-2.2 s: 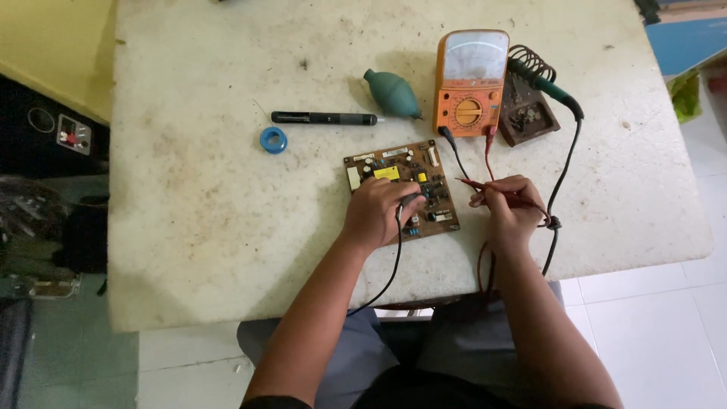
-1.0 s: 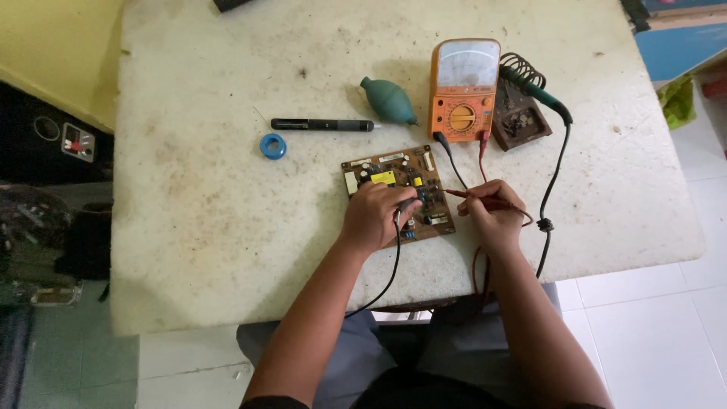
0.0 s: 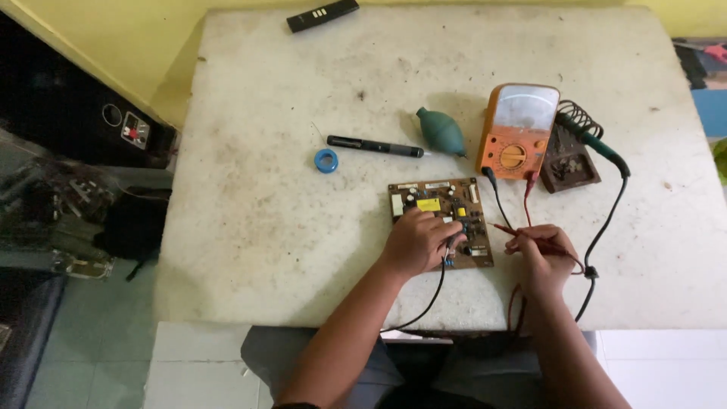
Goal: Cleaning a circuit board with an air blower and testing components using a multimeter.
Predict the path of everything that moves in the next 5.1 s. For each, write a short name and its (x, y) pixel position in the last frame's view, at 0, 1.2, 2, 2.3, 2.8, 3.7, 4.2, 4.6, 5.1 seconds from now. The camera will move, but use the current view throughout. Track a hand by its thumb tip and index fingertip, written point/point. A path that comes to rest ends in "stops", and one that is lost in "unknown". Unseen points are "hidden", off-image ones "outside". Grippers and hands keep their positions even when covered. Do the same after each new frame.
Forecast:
red multimeter probe: (527, 237) (527, 249) (525, 245) (519, 223) (507, 185) stops
black multimeter probe: (450, 241) (452, 241) (436, 258) (414, 243) (376, 189) (389, 177) (395, 172) stops
left hand: (459, 237)/(463, 230) (465, 238)/(462, 234) (453, 261)/(453, 253) (439, 239)/(436, 233) (402, 185)/(397, 183) (405, 172)/(403, 175) (407, 171)/(402, 171) (415, 173)/(407, 172) (415, 174)/(408, 174)
right hand: (517, 235)/(523, 238) (526, 249)/(532, 252) (521, 246)/(529, 250) (517, 223)/(526, 221) (498, 186)/(510, 187) (494, 181)/(508, 181) stops

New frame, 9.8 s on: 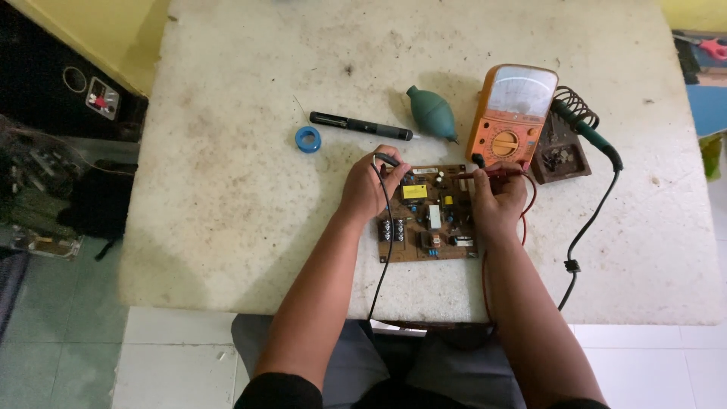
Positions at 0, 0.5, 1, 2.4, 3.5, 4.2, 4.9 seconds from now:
red multimeter probe: (488, 174) (484, 174) (494, 181) (471, 200) stops
right hand: (478, 171)/(491, 171) (480, 171)/(492, 172) (484, 175)/(495, 176) (447, 193)/(460, 192) stops

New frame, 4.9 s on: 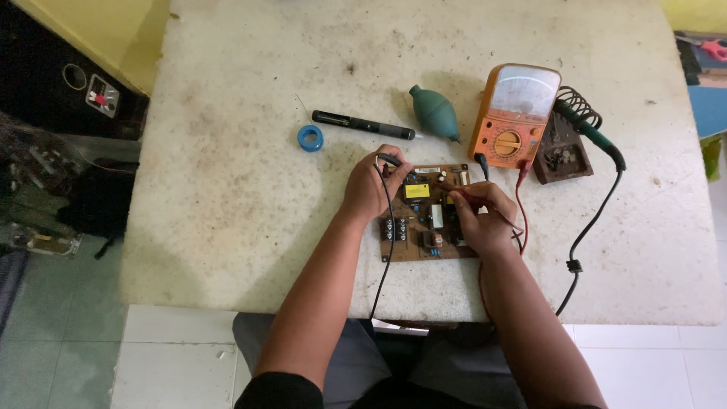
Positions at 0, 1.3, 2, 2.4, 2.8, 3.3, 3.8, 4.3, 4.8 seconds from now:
red multimeter probe: (471, 199) (491, 186) stops
right hand: (451, 191)/(464, 191) (487, 180)/(496, 186) (483, 179)/(491, 181) stops

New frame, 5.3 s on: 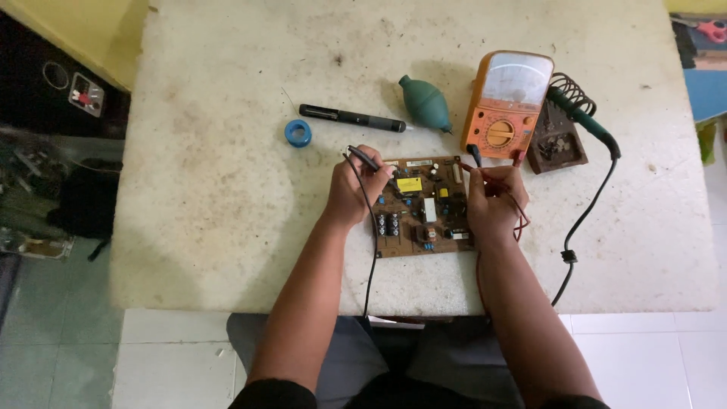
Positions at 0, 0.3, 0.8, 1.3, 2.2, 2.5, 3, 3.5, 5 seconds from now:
red multimeter probe: (484, 178) (483, 178) (484, 179) (484, 178) (481, 197) (445, 228) stops
black multimeter probe: (365, 158) (378, 173) (384, 174) stops
left hand: (389, 167)/(382, 168) (395, 185)/(389, 181) (399, 187)/(394, 183) stops
right hand: (479, 169)/(486, 172) (477, 170)/(485, 173) (477, 170)/(485, 172) (477, 170)/(486, 172) (460, 191)/(476, 196) (432, 224)/(440, 231) (428, 218)/(437, 226) (428, 218)/(439, 228) (430, 213)/(440, 221)

